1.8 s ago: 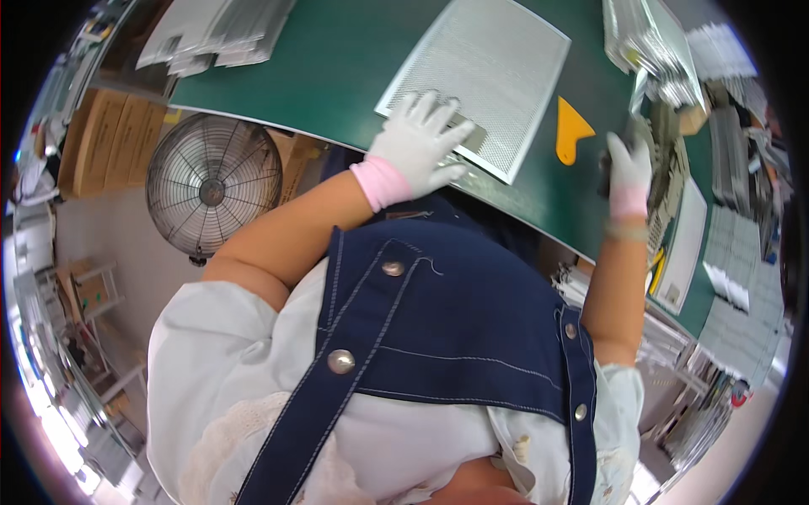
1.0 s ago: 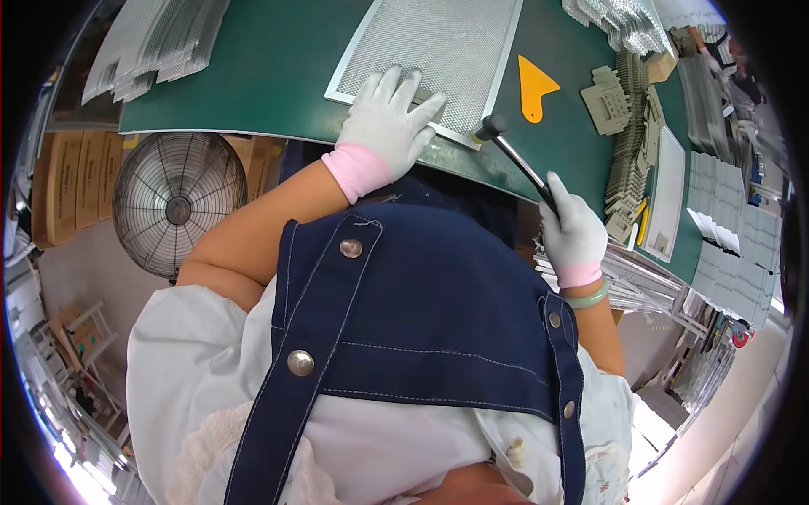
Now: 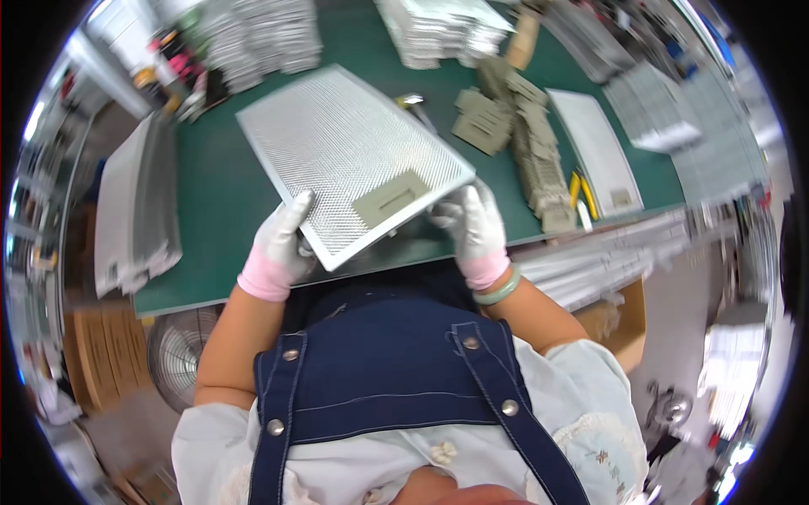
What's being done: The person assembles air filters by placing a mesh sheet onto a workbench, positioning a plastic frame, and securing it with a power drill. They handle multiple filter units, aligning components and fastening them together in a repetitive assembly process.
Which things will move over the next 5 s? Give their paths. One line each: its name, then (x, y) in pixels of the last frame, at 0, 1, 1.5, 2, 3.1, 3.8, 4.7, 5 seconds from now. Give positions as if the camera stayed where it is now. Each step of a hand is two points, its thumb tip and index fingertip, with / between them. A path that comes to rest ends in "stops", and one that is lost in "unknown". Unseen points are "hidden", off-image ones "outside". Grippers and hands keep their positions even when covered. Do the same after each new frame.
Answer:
framed mesh filter: (354, 158) (602, 150) (597, 151) (605, 148) stops
fine grey mesh sheet: hidden hidden hidden (130, 186) (102, 142) (323, 165) (355, 180) (355, 180)
left hand: (302, 193)/(324, 196) (390, 250)/(394, 226) (391, 249)/(396, 224) (107, 241)/(94, 242) (72, 250)/(66, 235) (301, 226)/(296, 191) outside/(213, 14) outside
right hand: (464, 190)/(456, 173) (619, 197)/(618, 198) (612, 202)/(622, 218) (460, 253)/(458, 237) (409, 241)/(405, 227) (412, 188)/(423, 149) outside outside

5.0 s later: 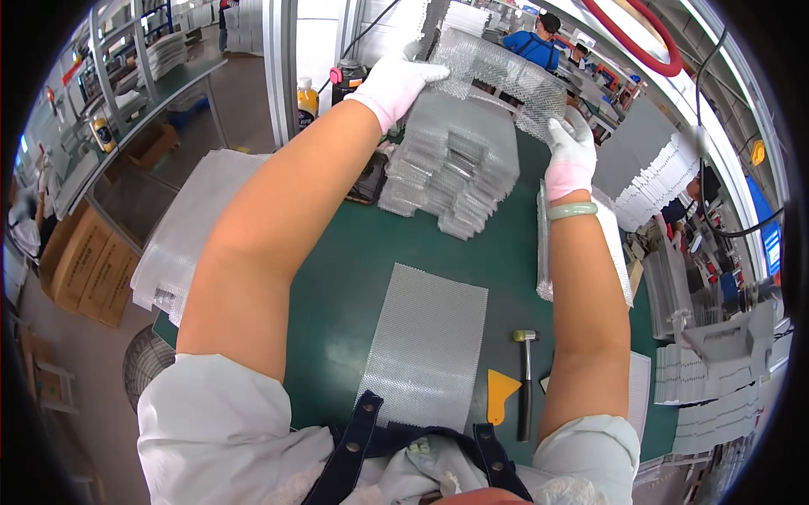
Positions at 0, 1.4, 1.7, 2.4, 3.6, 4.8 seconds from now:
coarse silver mesh sheet: (497, 78) (454, 362) (425, 378) (423, 365) (426, 358) (426, 358)
left hand: (442, 76)/(427, 56) (417, 356)/(385, 320) (390, 388)/(364, 361) (387, 378)/(363, 358) (385, 404)/(377, 354) (381, 405)/(375, 355)
right hand: (549, 118)/(557, 109) (491, 397)/(512, 385) (455, 416)/(480, 407) (453, 408)/(476, 406) (590, 244)/(599, 243) (639, 277)/(641, 284)

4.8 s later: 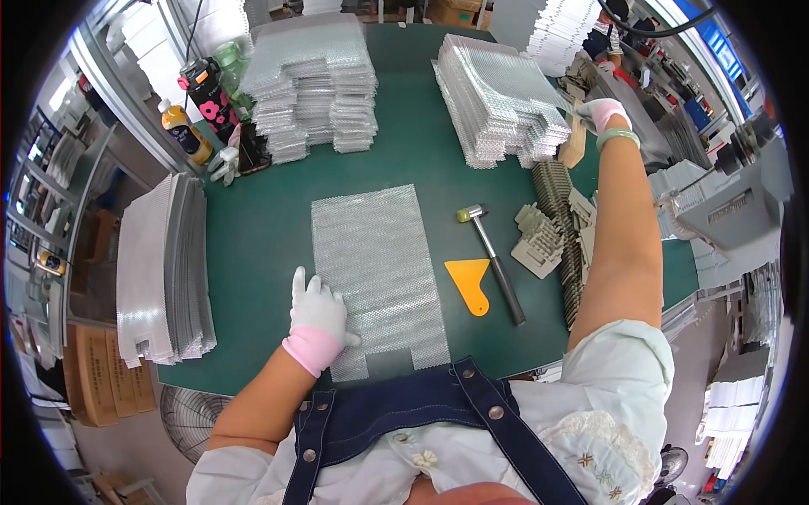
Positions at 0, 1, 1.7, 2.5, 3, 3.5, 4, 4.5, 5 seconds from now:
corrugated silver mesh sheet: (508, 73) (477, 82) (491, 42) (385, 303) (377, 296) (375, 291) stops
left hand: (356, 344)/(329, 301) (354, 340)/(326, 299) (361, 337)/(330, 300) (347, 342)/(310, 314) (350, 328)/(318, 304) (342, 324)/(316, 305) (346, 324)/(315, 313) (351, 333)/(313, 319) (377, 378)/(365, 369)
right hand: (574, 110)/(580, 117) (501, 107)/(530, 110) (589, 89)/(626, 89) (433, 322)/(472, 277) (418, 325)/(452, 285) (415, 323)/(446, 291) (412, 322)/(444, 305) (419, 323)/(448, 303) (407, 372)/(420, 340)

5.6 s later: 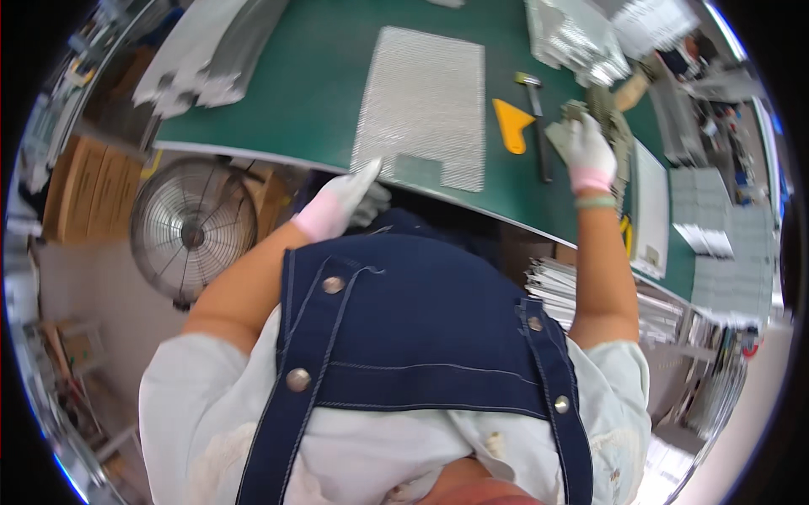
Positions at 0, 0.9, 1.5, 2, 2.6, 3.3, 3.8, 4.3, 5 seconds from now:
corrugated silver mesh sheet: (422, 109) (416, 129) (415, 131) (414, 132) (410, 133) (409, 127) (420, 127) (436, 123) (440, 137)
grey-green plastic handle piece: (565, 139) (408, 203) (408, 205) (405, 204) (400, 201) (395, 199) (408, 197) (414, 191) (439, 197)
left hand: (379, 162)/(386, 202) (376, 176)/(386, 180) (376, 178)/(387, 182) (376, 181)/(389, 183) (378, 190)/(394, 194) (377, 192)/(383, 200) (387, 192)/(384, 204) (417, 150)/(438, 119) (441, 175)/(456, 134)
right hand: (568, 126)/(573, 122) (419, 207)/(416, 206) (419, 207)/(418, 203) (415, 204)/(415, 204) (411, 202)/(409, 202) (442, 194)/(427, 193) (453, 196)/(435, 205) (421, 193)/(402, 206) (447, 200)/(429, 210)

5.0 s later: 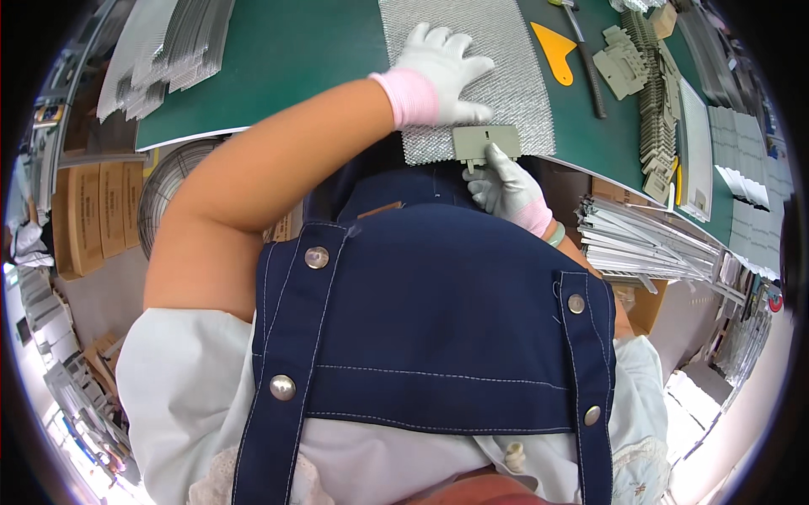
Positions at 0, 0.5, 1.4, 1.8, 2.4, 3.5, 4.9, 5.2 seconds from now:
corrugated silver mesh sheet: (474, 69) (472, 78) (471, 73) (455, 58) (460, 40) (445, 57) stops
grey-green plastic handle piece: (487, 143) (489, 158) (490, 159) (479, 141) (462, 113) stops
aluminium frame strip: hidden hidden hidden hidden (662, 255) (601, 184) (452, 210) (472, 208)
left hand: (481, 114)/(492, 65) (487, 127)/(502, 83) (486, 123)/(504, 79) (383, 15)/(388, 10) (431, 51)/(435, 12) outside (374, 141)/(375, 148) (365, 162)/(369, 163)
right hand: (493, 144)/(472, 155) (495, 155)/(475, 159) (500, 172)/(474, 185) (519, 75)/(538, 66) (646, 217)/(653, 218) (686, 259)/(685, 246) (522, 157)/(536, 154) (522, 157)/(509, 160)

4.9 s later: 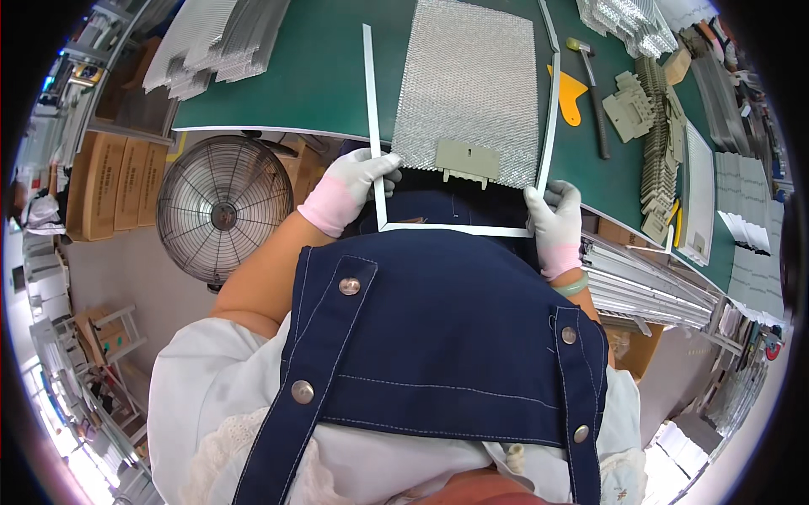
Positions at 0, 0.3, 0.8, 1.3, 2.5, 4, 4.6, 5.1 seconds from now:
corrugated silver mesh sheet: (468, 88) (468, 88) (468, 88) (460, 102) (466, 114) (461, 128) (465, 121) (472, 79)
grey-green plastic handle piece: (468, 160) (468, 160) (468, 160) (459, 173) (454, 179) (458, 196) (462, 207) (461, 219)
aluminium frame strip: (458, 230) (476, 230) (455, 227) (447, 218) (446, 211) (451, 217) (454, 230) (512, 250)
left hand: (394, 158)/(394, 165) (384, 176)/(387, 178) (381, 169)/(386, 173) (392, 155)/(399, 143) (398, 154)/(407, 146) (413, 169)/(422, 168) (401, 133)/(412, 140) outside
right hand: (527, 187)/(540, 186) (526, 187)/(515, 190) (529, 189)/(515, 190) (522, 185)/(517, 183) (511, 197)/(506, 185) (519, 189)/(522, 176) (528, 189)/(509, 171) (543, 198)/(532, 164)

